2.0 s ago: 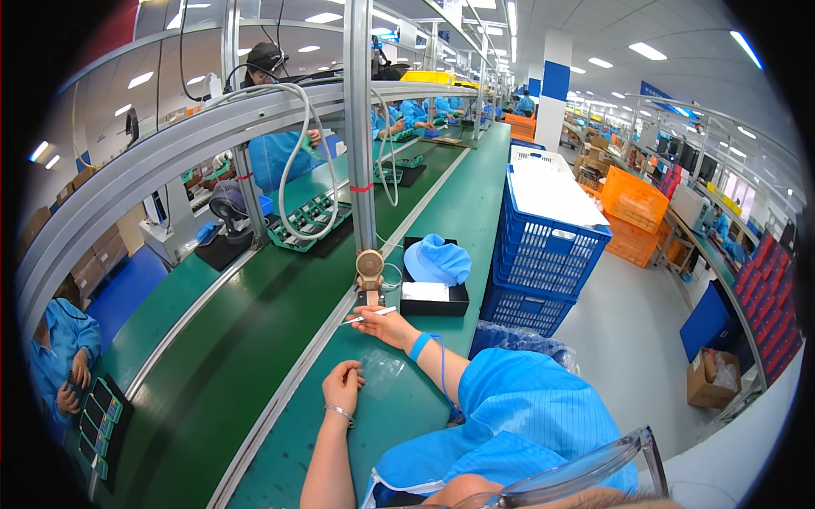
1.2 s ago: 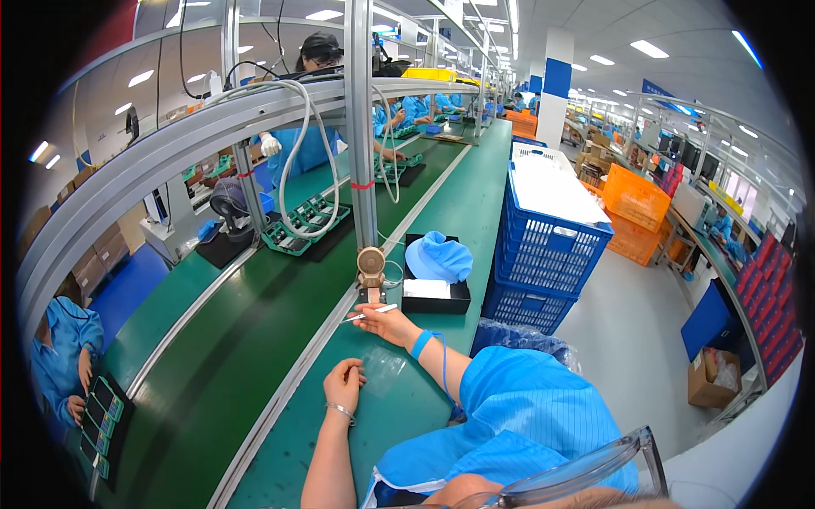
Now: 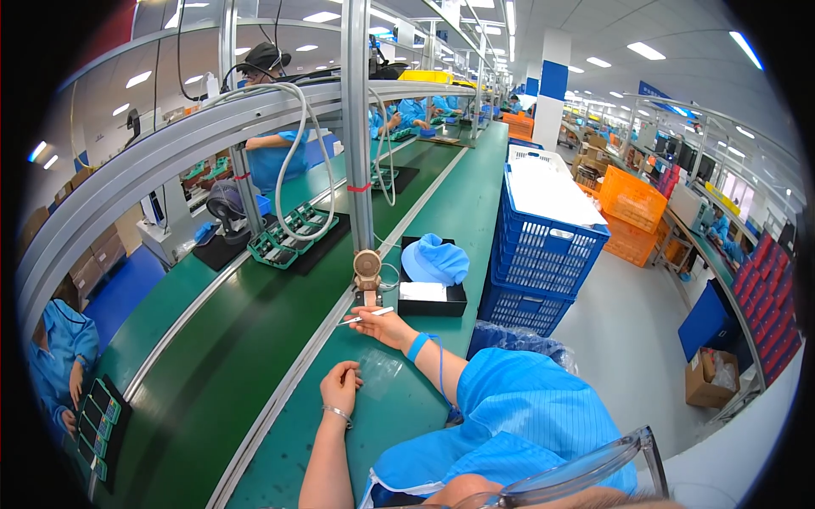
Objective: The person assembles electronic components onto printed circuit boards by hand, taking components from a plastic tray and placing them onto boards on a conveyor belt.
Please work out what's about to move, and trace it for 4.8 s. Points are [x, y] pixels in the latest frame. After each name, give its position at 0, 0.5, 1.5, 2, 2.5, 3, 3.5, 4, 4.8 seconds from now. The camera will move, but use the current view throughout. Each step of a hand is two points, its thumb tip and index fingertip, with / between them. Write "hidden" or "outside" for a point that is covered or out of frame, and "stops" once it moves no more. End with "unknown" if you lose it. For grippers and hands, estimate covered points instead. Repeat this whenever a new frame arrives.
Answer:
metal tweezers: [367, 316] [367, 315] [366, 315] [366, 316] [368, 315] [377, 307] [373, 310] [373, 313] [357, 343]
black mat with four green device housings: [297, 238] [297, 238] [297, 238] [297, 238] [297, 238] [297, 238] [297, 238] [265, 248] [284, 460]
right hand: [361, 312]/[351, 310] [361, 311]/[351, 310] [360, 312]/[349, 311] [361, 312]/[350, 311] [362, 311]/[352, 310] [370, 305]/[362, 304] [366, 309]/[358, 309] [366, 311]/[358, 313] [358, 336]/[348, 339]

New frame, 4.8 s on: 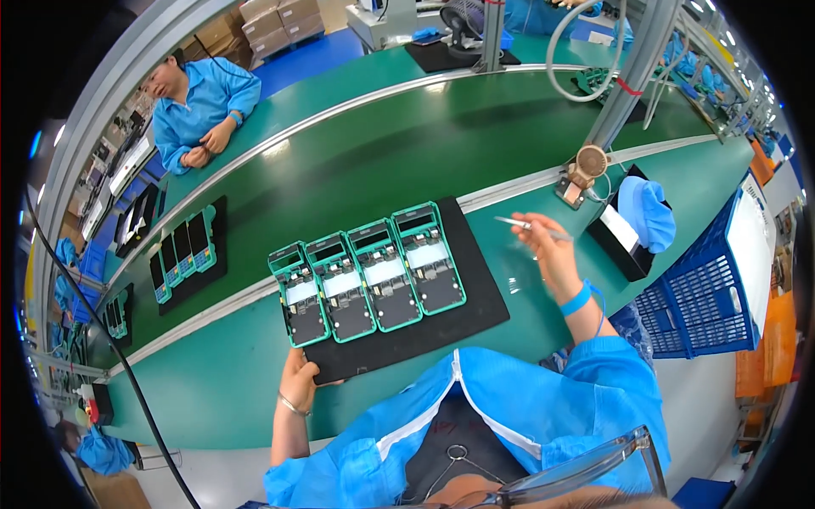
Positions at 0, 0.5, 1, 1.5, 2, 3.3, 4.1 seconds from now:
metal tweezers: [528, 227] [489, 279] [567, 258] [558, 309] [551, 303] [433, 269] [563, 290]
clear plastic sheet: [522, 270] [522, 270] [522, 270] [520, 286] [519, 288] [537, 281] [537, 281]
left hand: [317, 366]/[316, 337] [297, 311]/[284, 291] [522, 326]/[529, 281] [517, 355]/[528, 313] [518, 357]/[529, 313] [435, 303]/[429, 278] [489, 326]/[501, 298]
right hand: [535, 222]/[523, 216] [495, 276]/[479, 269] [562, 258]/[555, 242] [553, 315]/[547, 301] [552, 318]/[546, 306] [459, 291]/[442, 280] [560, 305]/[556, 293]

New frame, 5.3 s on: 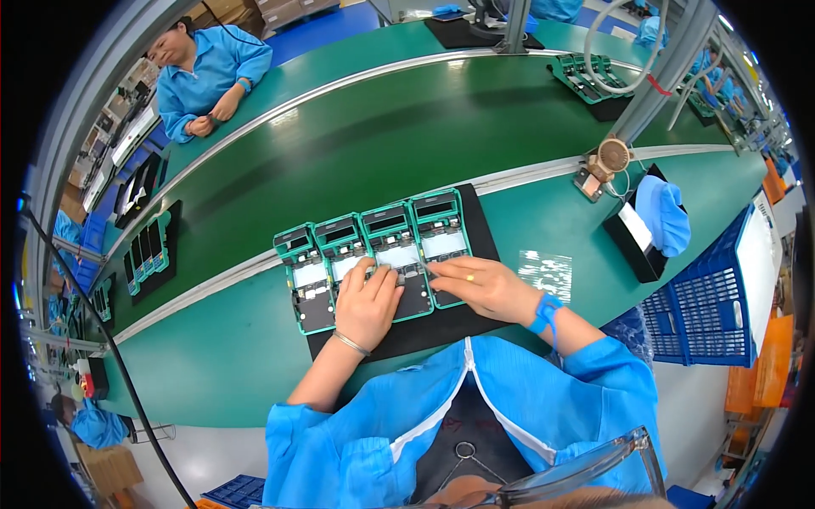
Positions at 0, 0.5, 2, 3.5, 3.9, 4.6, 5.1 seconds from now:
metal tweezers: [434, 272] [393, 263] [566, 285] [349, 271] [349, 272] [561, 264] [566, 281]
left hand: [394, 290]/[395, 273] [392, 294]/[388, 272] [524, 332]/[540, 299] [350, 298]/[346, 280] [348, 296]/[344, 279] [423, 313]/[433, 288] [519, 334]/[538, 304]
right hand: [459, 292]/[438, 283] [421, 285]/[401, 276] [567, 301]/[565, 289] [375, 295]/[357, 282] [376, 295]/[357, 283] [557, 279]/[552, 266] [568, 296]/[565, 285]

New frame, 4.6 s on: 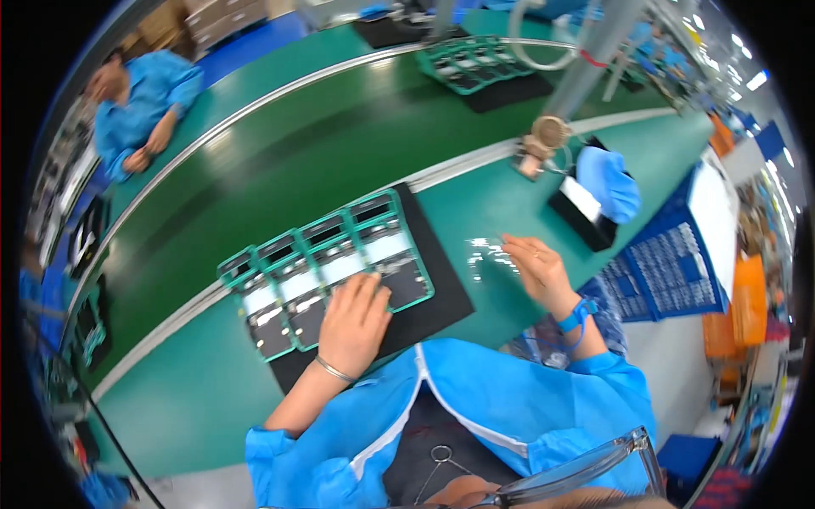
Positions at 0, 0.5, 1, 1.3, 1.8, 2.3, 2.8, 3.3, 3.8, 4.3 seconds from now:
metal tweezers: [512, 247] [520, 263] [427, 264] [296, 305] [260, 303] [261, 304] [306, 282] [302, 290] [469, 225] [507, 241]
black mat with four green device housings: [335, 282] [335, 282] [335, 282] [335, 282] [335, 282] [335, 282] [335, 282] [335, 282] [336, 288] [261, 194]
left hand: [381, 318]/[387, 291] [482, 324]/[496, 291] [413, 320]/[421, 303] [265, 323]/[260, 311] [268, 325]/[261, 311] [268, 322]/[262, 309] [281, 327]/[273, 311] [306, 319]/[298, 296] [378, 365]/[391, 339] [279, 252]/[287, 227]
right hand: [511, 262]/[504, 251] [525, 278]/[519, 267] [448, 284]/[430, 274] [332, 322]/[302, 317] [292, 318]/[271, 310] [290, 321]/[274, 311] [337, 300]/[311, 294] [337, 303]/[315, 298] [481, 238]/[468, 230] [510, 245]/[500, 238]

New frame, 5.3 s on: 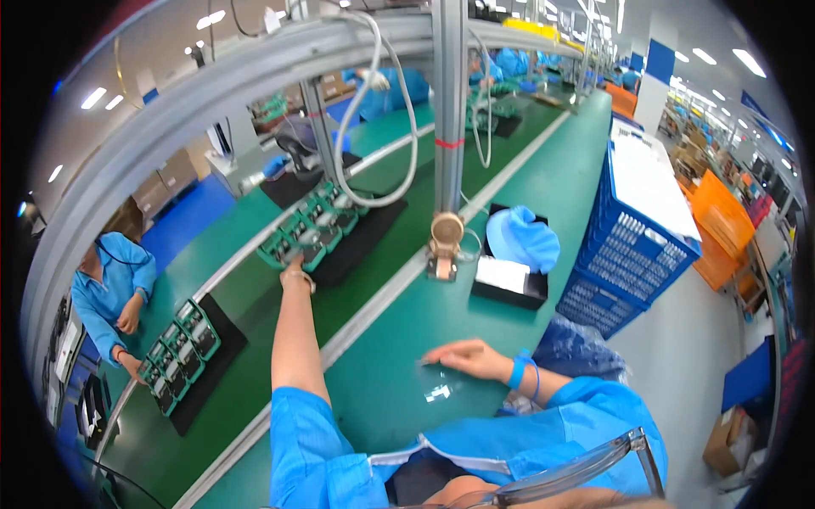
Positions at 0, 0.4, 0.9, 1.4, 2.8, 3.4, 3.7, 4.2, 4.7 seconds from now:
metal tweezers: [436, 360] [465, 329] [471, 339] [471, 339] [382, 368] [409, 346] [534, 292] [535, 292] [522, 251]
black mat with four green device housings: [325, 232] [321, 277] [331, 410] [353, 393] stops
clear plastic sheet: [441, 383] [441, 383] [441, 383] [441, 383] [441, 383] [441, 383] [462, 346] hidden hidden
left hand: [317, 244]/[314, 252] [280, 312]/[275, 308] [275, 460]/[266, 439] [325, 408]/[313, 393] [392, 395]/[383, 376] [396, 393]/[385, 374] [479, 399]/[474, 362] [540, 388]/[549, 366] [461, 400]/[464, 379]
right hand: [449, 357]/[439, 354] [461, 328]/[448, 326] [482, 348]/[473, 343] [485, 351]/[475, 346] [409, 380]/[394, 376] [437, 359]/[422, 354] [541, 309]/[534, 297] [541, 296]/[539, 292] [514, 269]/[521, 263]

